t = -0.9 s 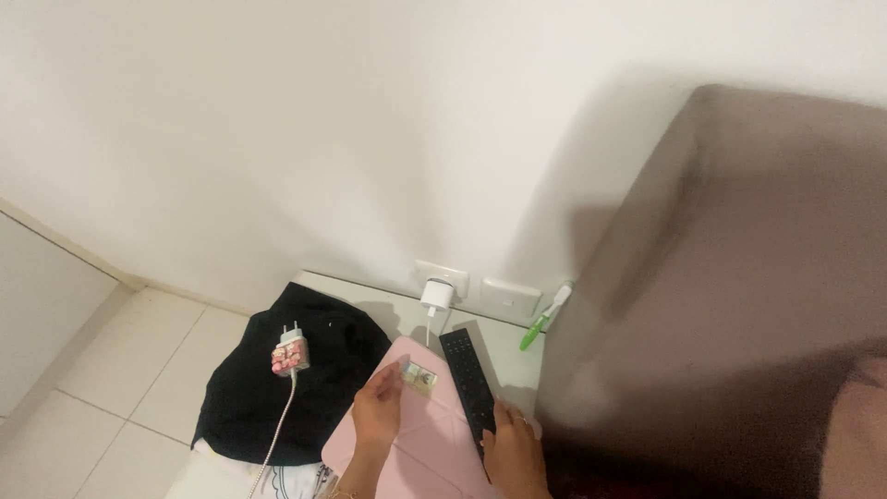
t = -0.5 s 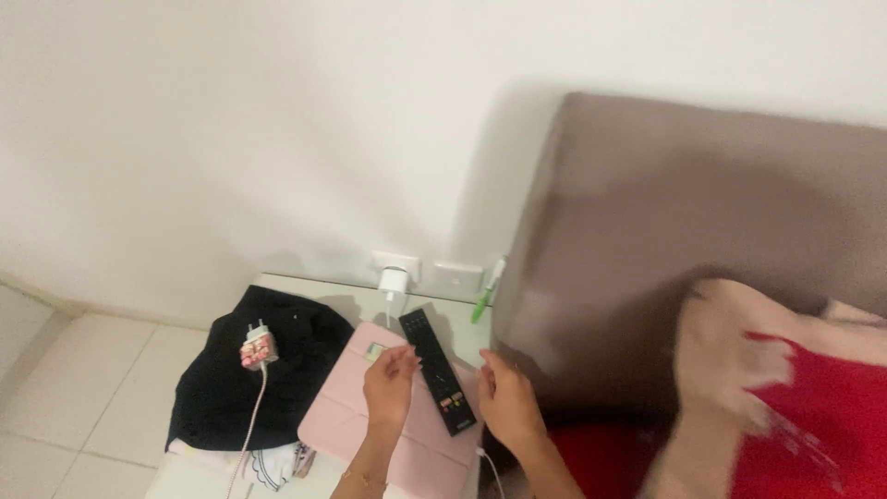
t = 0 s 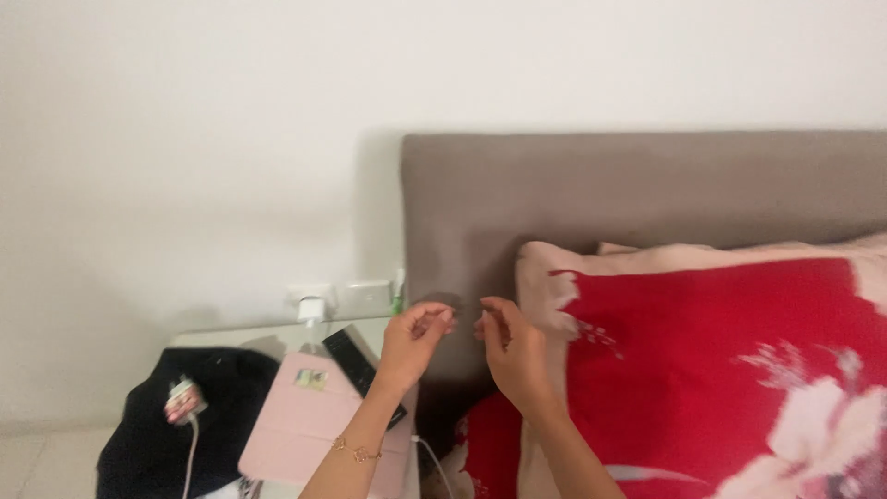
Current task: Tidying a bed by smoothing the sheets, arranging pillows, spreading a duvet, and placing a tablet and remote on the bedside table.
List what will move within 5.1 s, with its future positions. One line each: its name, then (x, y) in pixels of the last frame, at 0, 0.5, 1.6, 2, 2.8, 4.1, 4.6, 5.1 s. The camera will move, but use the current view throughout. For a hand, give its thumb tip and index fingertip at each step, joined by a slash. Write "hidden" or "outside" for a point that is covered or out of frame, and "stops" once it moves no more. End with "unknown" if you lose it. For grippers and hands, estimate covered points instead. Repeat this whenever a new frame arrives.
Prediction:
left hand: (450, 314)/(454, 310) (814, 415)/(816, 414) outside outside outside outside outside outside
right hand: (490, 322)/(484, 306) (859, 444)/(850, 419) outside outside outside outside outside outside

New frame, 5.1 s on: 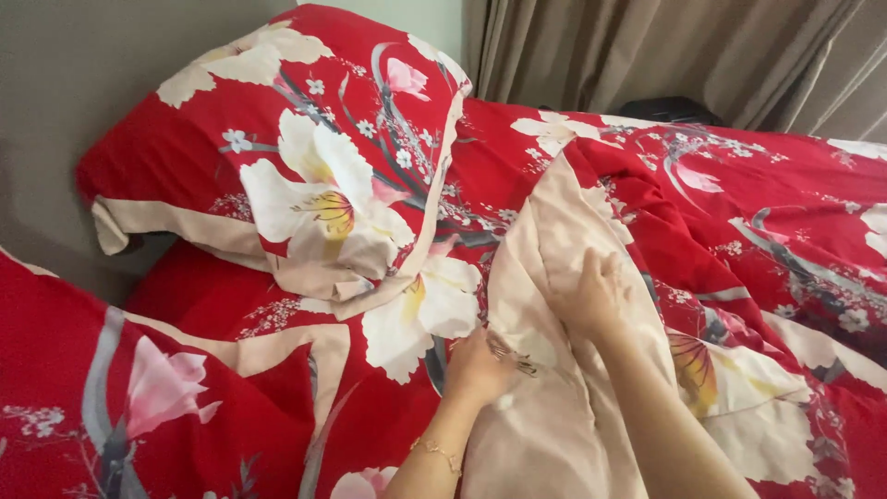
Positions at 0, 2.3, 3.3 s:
red floral duvet with beige underside: (665, 347) outside outside
left hand: (514, 359)/(491, 347) outside outside
right hand: (537, 303)/(594, 252) outside outside

